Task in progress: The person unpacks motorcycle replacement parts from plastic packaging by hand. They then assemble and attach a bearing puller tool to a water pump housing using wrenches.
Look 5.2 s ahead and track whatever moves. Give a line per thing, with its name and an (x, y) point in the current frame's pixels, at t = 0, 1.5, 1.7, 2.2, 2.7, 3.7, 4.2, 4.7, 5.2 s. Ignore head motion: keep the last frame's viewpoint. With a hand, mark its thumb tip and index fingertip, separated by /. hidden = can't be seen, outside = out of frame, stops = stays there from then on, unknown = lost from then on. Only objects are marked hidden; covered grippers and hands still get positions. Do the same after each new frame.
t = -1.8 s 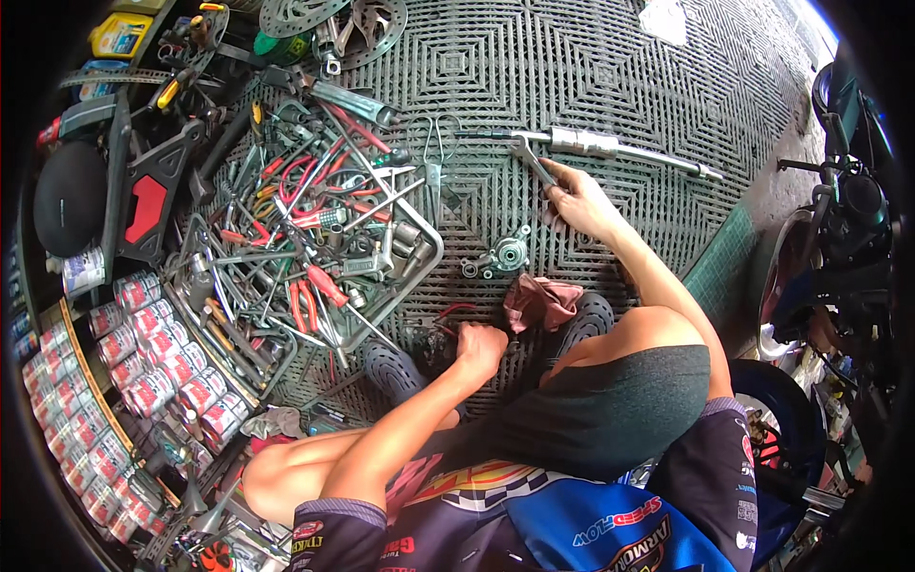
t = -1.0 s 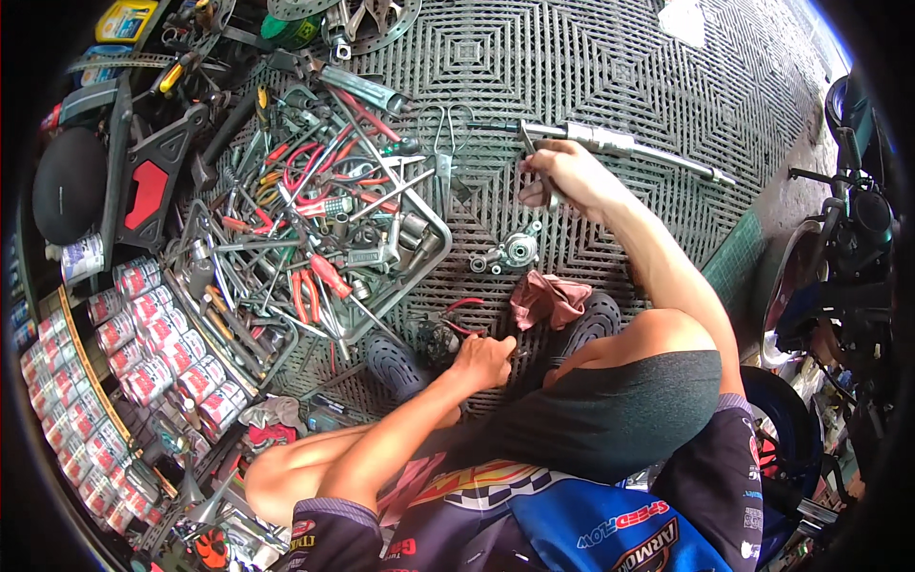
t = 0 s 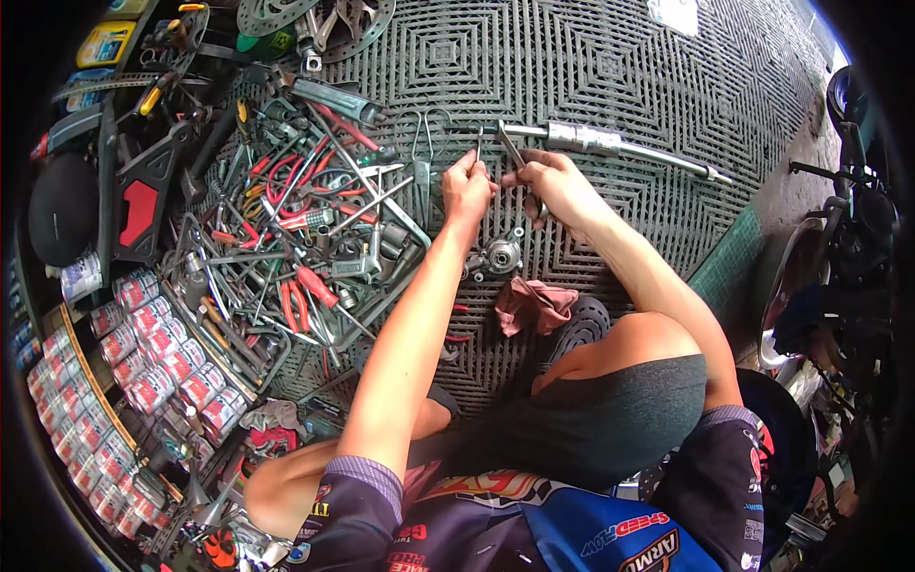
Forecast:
slide hammer bearing puller: (608, 142) (596, 141) (596, 150) (602, 145) (607, 141) (595, 141) (582, 137) (605, 159) (610, 175)
large combination wrench: (520, 167) (510, 108) (510, 124) (500, 126) (498, 143) (506, 175) (572, 242) stops
small combination wrench: (479, 154) (471, 138) (474, 138) (470, 139) (482, 134) (491, 197) (478, 167) hidden hidden
left hand: (481, 162)/(471, 149) (477, 150)/(472, 133) (475, 150)/(472, 136) (478, 145)/(470, 134) (479, 128)/(485, 152) (485, 132)/(499, 154) (473, 165)/(479, 184) (473, 306)/(465, 296) (495, 207)/(491, 197)
right hand: (525, 170)/(509, 165) (549, 106)/(551, 122) (536, 135)/(538, 150) (520, 126)/(519, 137) (515, 142)/(512, 150) (518, 198)/(524, 186) (549, 181)/(550, 151) (514, 183)/(529, 168) (533, 202)/(528, 191)

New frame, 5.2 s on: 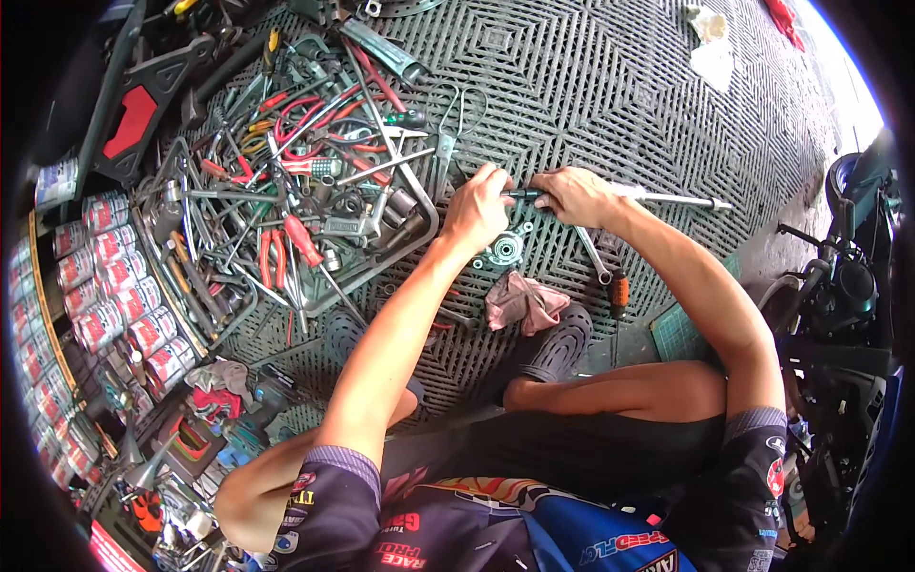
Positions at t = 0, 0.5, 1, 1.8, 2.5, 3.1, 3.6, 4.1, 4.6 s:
left hand: (504, 198)/(504, 187) (511, 202)/(503, 198) (524, 206)/(519, 191) (518, 197)/(519, 193) (526, 200)/(520, 194) (524, 191)/(519, 201) (525, 191)/(523, 183) (522, 191)/(521, 184) (526, 195)/(511, 186)

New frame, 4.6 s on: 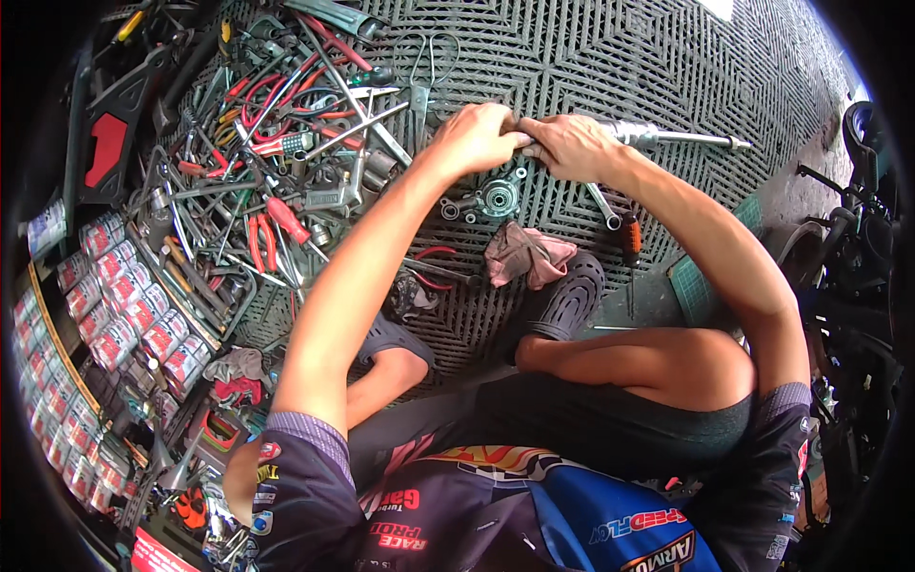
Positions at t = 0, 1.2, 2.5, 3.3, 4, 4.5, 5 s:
large combination wrench: (598, 197) (598, 197) (582, 218) (578, 143) (567, 144) (567, 180) (568, 202)
small combination wrench: hidden hidden (521, 173) (517, 168) (517, 167) (523, 168) (544, 133)
left hand: (519, 138)/(502, 131) (453, 262)/(451, 252) (526, 203)/(512, 174) (526, 191)/(517, 159) (523, 186)/(514, 156) (531, 187)/(521, 158) (543, 143)/(554, 130)
right hand: (528, 149)/(531, 132) (549, 144)/(550, 127) (597, 253)/(602, 241) (597, 149)/(598, 159) (584, 152)/(595, 161) (568, 194)/(565, 174) (573, 216)/(567, 172)

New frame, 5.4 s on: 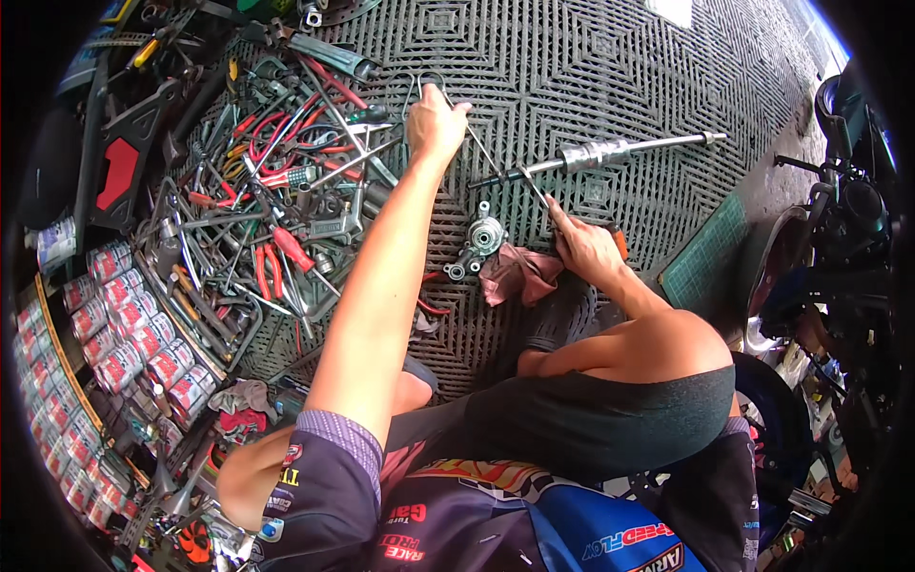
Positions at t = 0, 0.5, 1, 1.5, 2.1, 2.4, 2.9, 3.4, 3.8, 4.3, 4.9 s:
slide hammer bearing puller: (600, 152) (607, 149) (607, 155) (627, 94) (610, 152) (618, 171) (621, 172) (609, 175) (620, 175) (614, 173) (613, 179)
large combination wrench: (548, 206) (574, 214) stops
small combination wrench: (473, 136) (476, 124) (489, 129) (531, 129) (428, 90) (432, 257) hidden hidden hidden hidden hidden
metal water pump housing: (482, 239) (482, 239) (482, 239) (482, 239) (482, 239) (482, 239) (484, 236) (472, 229) (487, 217) stops
left hand: (469, 101)/(446, 104) (497, 183)/(489, 163) (487, 189)/(507, 141) (531, 148)/(512, 112) (448, 88)/(454, 112) (441, 236)/(431, 255) (491, 262)/(462, 234) (494, 244)/(459, 217) (495, 234)/(466, 197) (497, 232)/(462, 197) (501, 240)/(473, 205)
right hand: (563, 237)/(552, 196) (533, 195)/(531, 157) (536, 183)/(535, 170) (557, 94)/(548, 70) (547, 181)/(534, 166) (538, 207)/(541, 194) (549, 208)/(548, 195) (541, 214)/(537, 200) (538, 217)/(536, 201) (531, 217)/(529, 201) (521, 230)/(510, 217)

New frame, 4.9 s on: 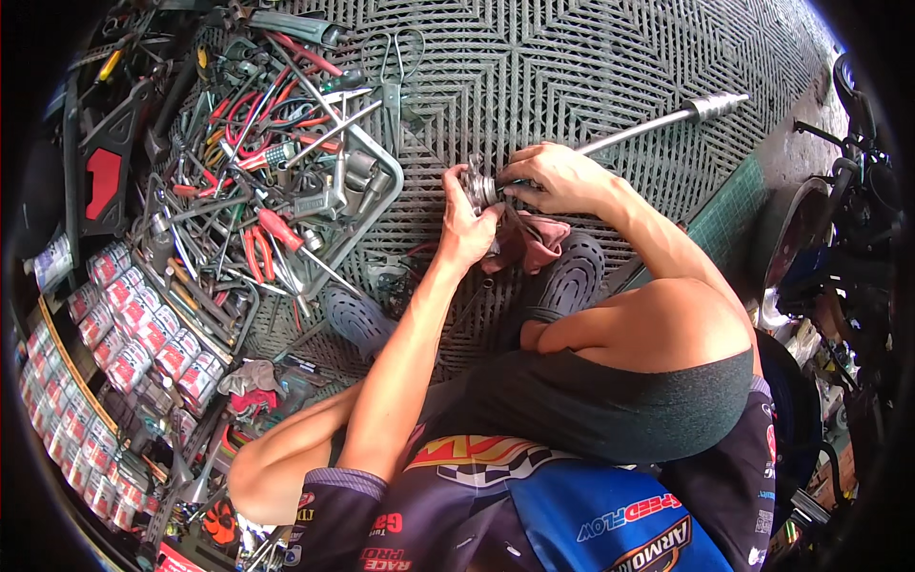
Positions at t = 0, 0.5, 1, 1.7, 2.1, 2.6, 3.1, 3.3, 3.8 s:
slide hammer bearing puller: (620, 137) (618, 133) (624, 124) (624, 95) (611, 100) (621, 98) stops
metal water pump housing: (478, 187) (478, 184) (443, 186) (466, 207) (454, 220) (466, 232) stops
left hand: (499, 204)/(468, 168) (498, 198)/(465, 163) (466, 198)/(438, 166) (480, 212)/(455, 183) (477, 219)/(451, 200) (513, 152)/(502, 136) (511, 144)/(503, 142) (500, 141)/(496, 138) (499, 127)/(495, 149)
right hand: (520, 194)/(508, 179) (515, 189)/(504, 173) (540, 167)/(530, 150) (535, 138)/(531, 114) (538, 150)/(532, 124) (542, 141)/(537, 122) (553, 148)/(548, 131) (553, 147)/(548, 130) (547, 139)/(539, 120)

